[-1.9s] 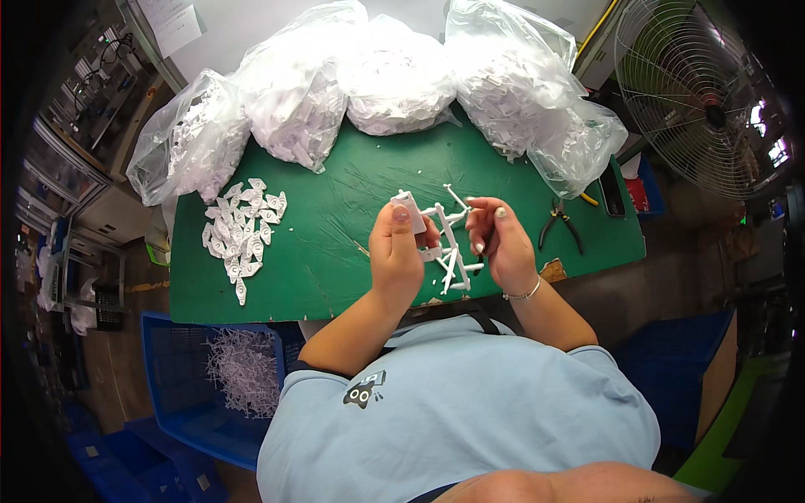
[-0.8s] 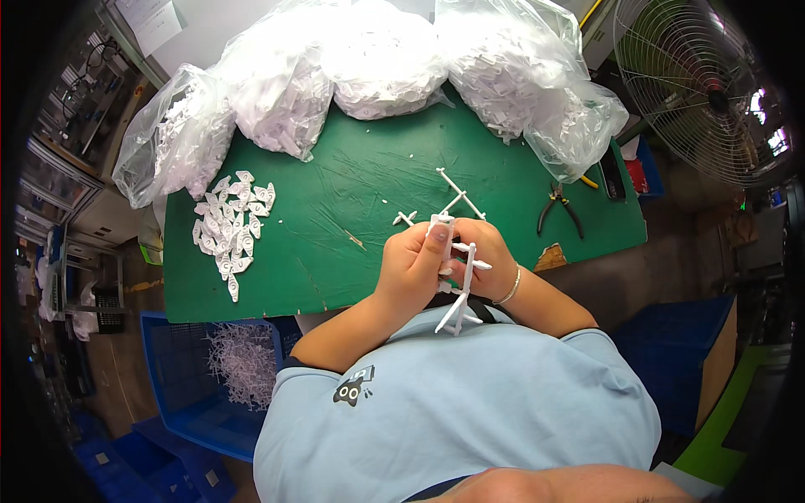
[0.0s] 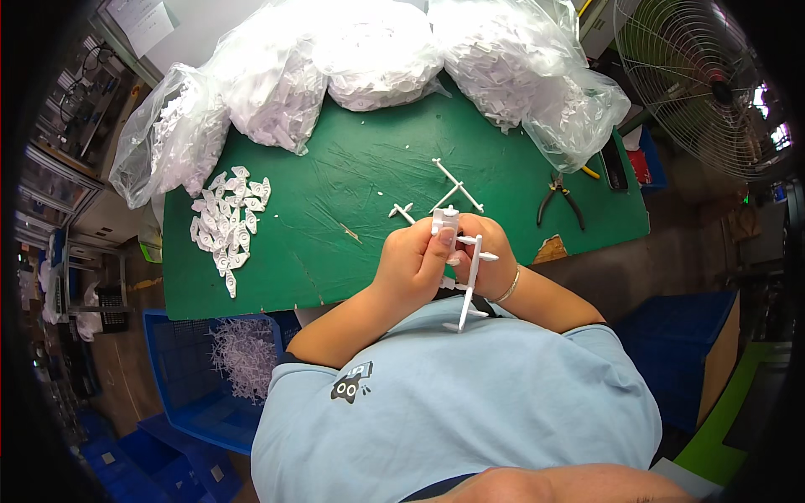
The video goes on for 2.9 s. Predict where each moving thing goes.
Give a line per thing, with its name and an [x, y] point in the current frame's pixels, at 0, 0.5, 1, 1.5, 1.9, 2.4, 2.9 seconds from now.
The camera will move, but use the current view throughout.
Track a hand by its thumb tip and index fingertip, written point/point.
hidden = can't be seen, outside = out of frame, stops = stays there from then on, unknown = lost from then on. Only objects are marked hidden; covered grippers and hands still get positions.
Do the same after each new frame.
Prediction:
white branched plastic sprue: [472, 279] [474, 286] [471, 287] [463, 244] [472, 240] [486, 241] [487, 242]
white rectangular plastic part: [445, 224] [449, 228] [453, 227] [432, 182] [442, 181] [456, 192] [457, 195]
left hand: [450, 230]/[456, 238] [453, 233]/[463, 243] [455, 232]/[467, 245] [436, 187]/[442, 203] [446, 190]/[444, 211] [461, 205]/[468, 213] [462, 211]/[464, 222]
right hand: [441, 255]/[446, 239] [439, 261]/[448, 250] [439, 262]/[448, 250] [443, 249]/[452, 244] [448, 250]/[446, 245] [459, 248]/[448, 250] [458, 252]/[453, 240]

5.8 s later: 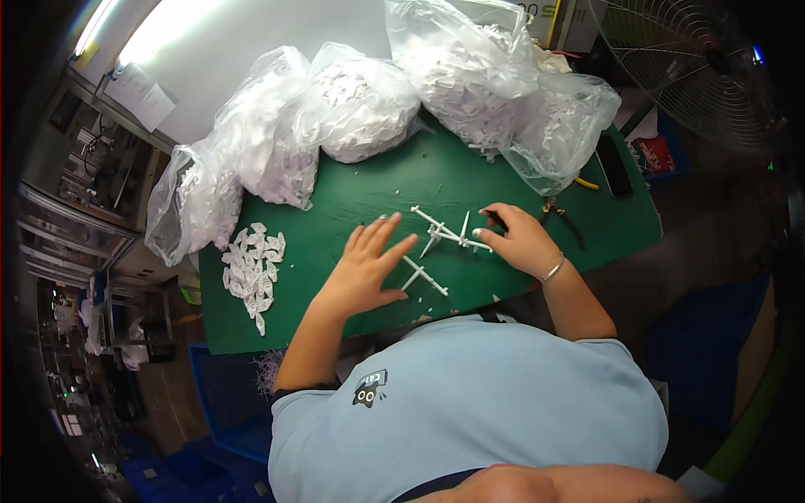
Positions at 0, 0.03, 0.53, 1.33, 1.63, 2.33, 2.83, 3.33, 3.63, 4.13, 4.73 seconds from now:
white branched plastic sprue: [465, 236] [463, 237] [445, 255] [226, 383] hidden hidden hidden hidden hidden hidden hidden
small black trimming knife: [496, 220] [488, 225] [458, 240] [481, 221] [486, 229] [483, 224] [483, 221] [482, 224] [482, 228] [475, 232] [468, 224]
white T-shaped plastic sprue: [436, 224] [436, 224] [407, 219] hidden hidden hidden hidden hidden hidden hidden hidden
white diamond-shaped plastic piece: hidden hidden hidden hidden hidden hidden hidden hidden hidden [321, 287] [305, 281]
left hand: [401, 283]/[408, 230] [401, 287]/[411, 233] [415, 270]/[445, 234] [233, 398]/[218, 392] [216, 338]/[211, 337] [244, 223]/[250, 216] [276, 203]/[276, 202] [262, 193]/[266, 201] [301, 257]/[290, 253] [330, 298]/[310, 287] [312, 279]/[315, 275]
right hand: [482, 235]/[487, 214] [475, 237]/[480, 216] [444, 253]/[445, 242] [465, 228]/[479, 224] [470, 235]/[483, 229] [472, 227]/[484, 213] [469, 224]/[482, 213] [469, 227]/[481, 214] [467, 231]/[478, 214] [463, 238]/[477, 226] [469, 222]/[470, 225]

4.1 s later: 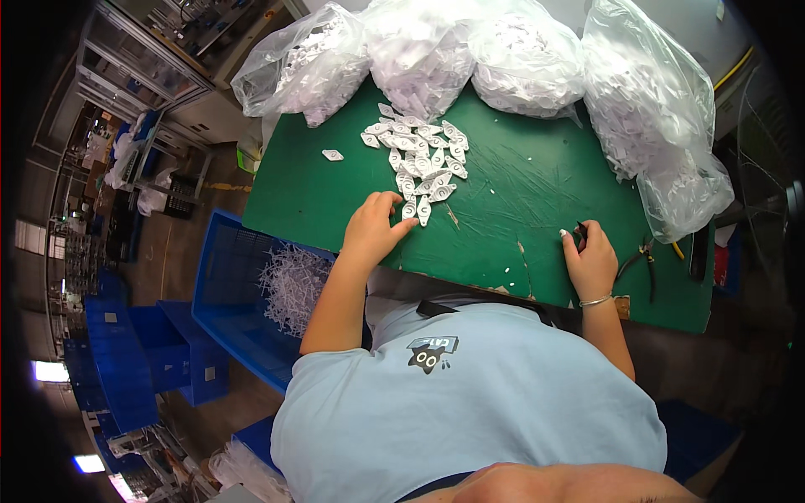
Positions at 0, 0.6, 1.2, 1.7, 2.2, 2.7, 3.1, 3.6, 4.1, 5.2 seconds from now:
small black trimming knife: [580, 235] [583, 224] [570, 164] [554, 179] [553, 188] [554, 195] [556, 199] [557, 192] [555, 187] [547, 190]
white diamond-shaped plastic piece: [409, 210] [406, 194] [538, 169] [540, 179] [541, 187] [544, 193] [509, 138] hidden hidden hidden
white diamond-shaped plastic piece: hidden hidden hidden hidden hidden hidden hidden hidden [445, 125] [533, 190]
left hand: [413, 225]/[396, 205] [416, 196]/[419, 194] [530, 170]/[547, 156] [533, 177]/[541, 170] [536, 184]/[542, 181] [540, 188]/[540, 187] [509, 138]/[509, 135] [437, 116]/[428, 119] [449, 128]/[432, 127] [526, 186]/[528, 185]
right hand: [568, 234]/[583, 230] [586, 223]/[583, 226] [562, 168]/[559, 173] [548, 183]/[548, 190] [549, 192]/[544, 200] [549, 199]/[539, 206] [548, 202]/[554, 206] [540, 206]/[566, 204] [543, 198]/[563, 200] [538, 198]/[550, 200]

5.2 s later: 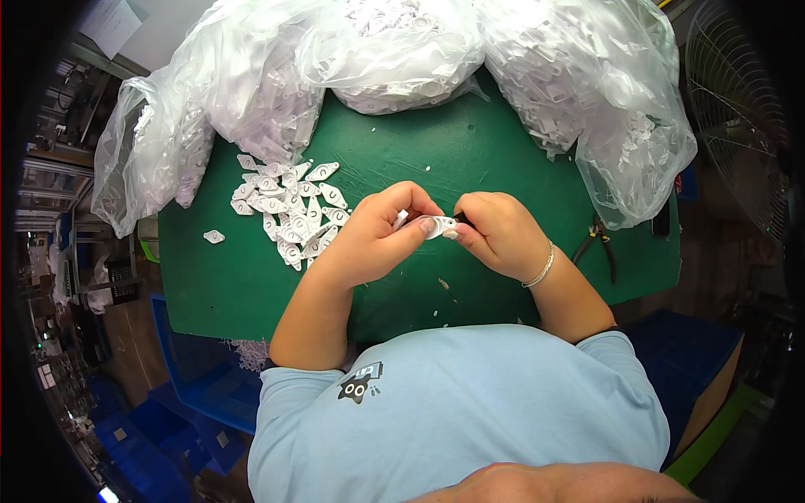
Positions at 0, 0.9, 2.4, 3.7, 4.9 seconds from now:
small black trimming knife: [459, 216] [466, 228] [455, 203] [458, 209] [482, 189]
white diamond-shaped plastic piece: [439, 226] [415, 202] hidden hidden hidden
white diamond-shaped plastic piece: [322, 171] [322, 171] [429, 198] [437, 208] hidden
left hand: [428, 224]/[431, 220] [404, 202]/[413, 195] [419, 184]/[413, 179] [427, 198]/[413, 193] [324, 185]/[304, 186]
right hand: [448, 233]/[465, 225] [454, 245]/[480, 239] [441, 216]/[459, 210] [445, 220]/[464, 222] [461, 193]/[495, 204]

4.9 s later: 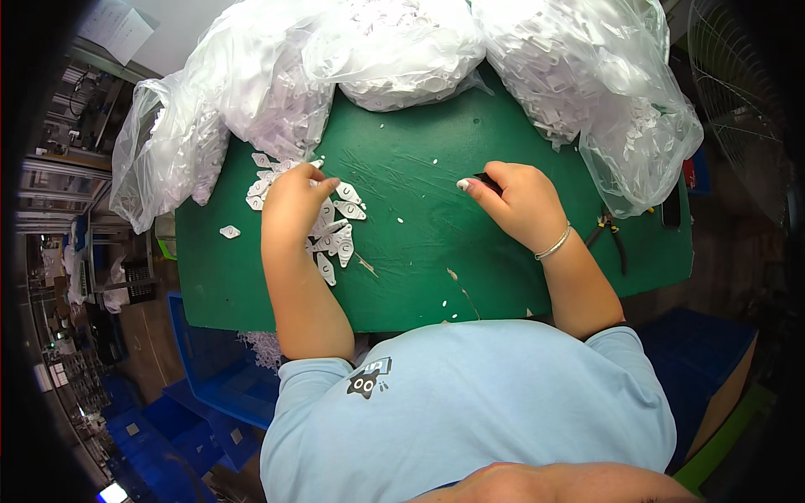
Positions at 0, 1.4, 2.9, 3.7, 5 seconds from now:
small black trimming knife: [487, 181] [478, 183] [475, 187] [464, 209] [471, 193]
white diamond-shaped plastic piece: [348, 192] [384, 162] [434, 203] [447, 216] hidden
left hand: [335, 182]/[316, 183] [383, 163]/[369, 158] [442, 216]/[423, 205] [436, 221]/[424, 220] [371, 7]/[352, 9]
right hand: [466, 185]/[501, 195] [457, 197]/[483, 196] [458, 206]/[473, 196] [458, 222]/[478, 218] [464, 213]/[485, 206]

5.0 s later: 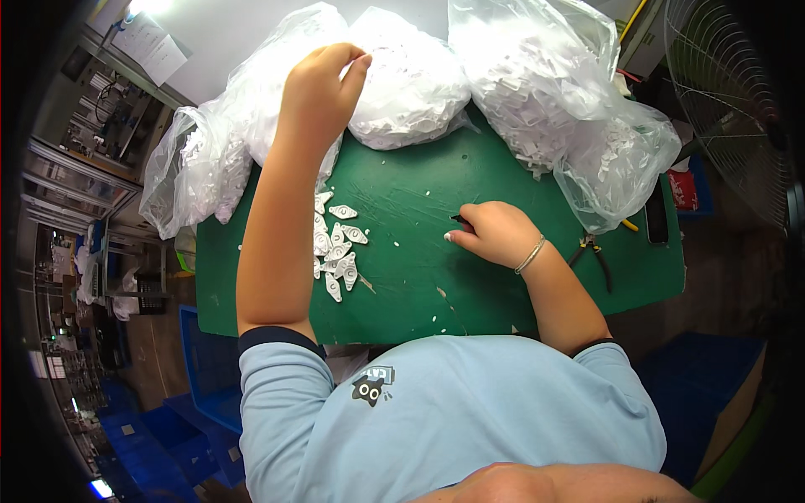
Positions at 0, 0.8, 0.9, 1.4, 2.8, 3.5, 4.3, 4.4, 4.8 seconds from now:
small black trimming knife: [460, 220] [456, 225] [458, 217] [459, 216] [455, 223] [454, 223] [435, 242] stops
white diamond-shaped plastic piece: [355, 234] [363, 227] [381, 214] [440, 219] [320, 247] hidden hidden hidden hidden
white diamond-shaped plastic piece: hidden hidden hidden hidden hidden [372, 270] [410, 247] [410, 247] [382, 245]
left hand: [370, 62]/[356, 63] [362, 231]/[364, 221] [378, 222]/[382, 208] [433, 228]/[444, 207] [309, 240]/[310, 217] [375, 269]/[370, 265] [408, 242]/[413, 231] [409, 242]/[413, 232] [375, 238]/[383, 233]
right hand: [454, 237]/[474, 232] [449, 242]/[471, 236] [448, 237]/[471, 233] [446, 226]/[468, 226] [442, 240]/[473, 235] [441, 241]/[470, 236] [429, 253]/[448, 248] [429, 254]/[449, 249] [427, 259]/[451, 255]

